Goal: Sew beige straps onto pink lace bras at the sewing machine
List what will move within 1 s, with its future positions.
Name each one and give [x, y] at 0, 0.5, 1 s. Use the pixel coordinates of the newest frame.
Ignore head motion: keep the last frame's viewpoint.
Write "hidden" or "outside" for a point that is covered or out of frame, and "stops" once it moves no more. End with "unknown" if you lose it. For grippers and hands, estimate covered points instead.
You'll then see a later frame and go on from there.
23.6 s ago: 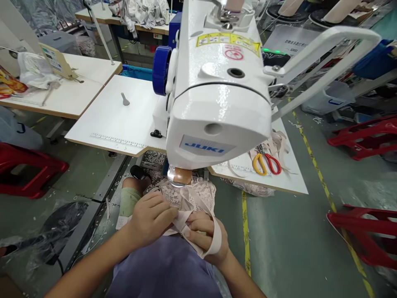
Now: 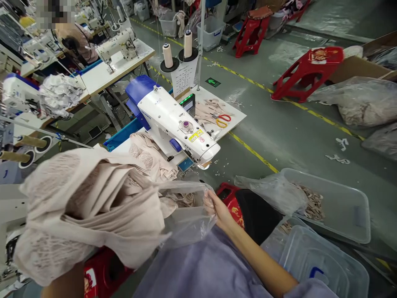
clear plastic bag of beige straps: [185, 214] [192, 204] [200, 194]

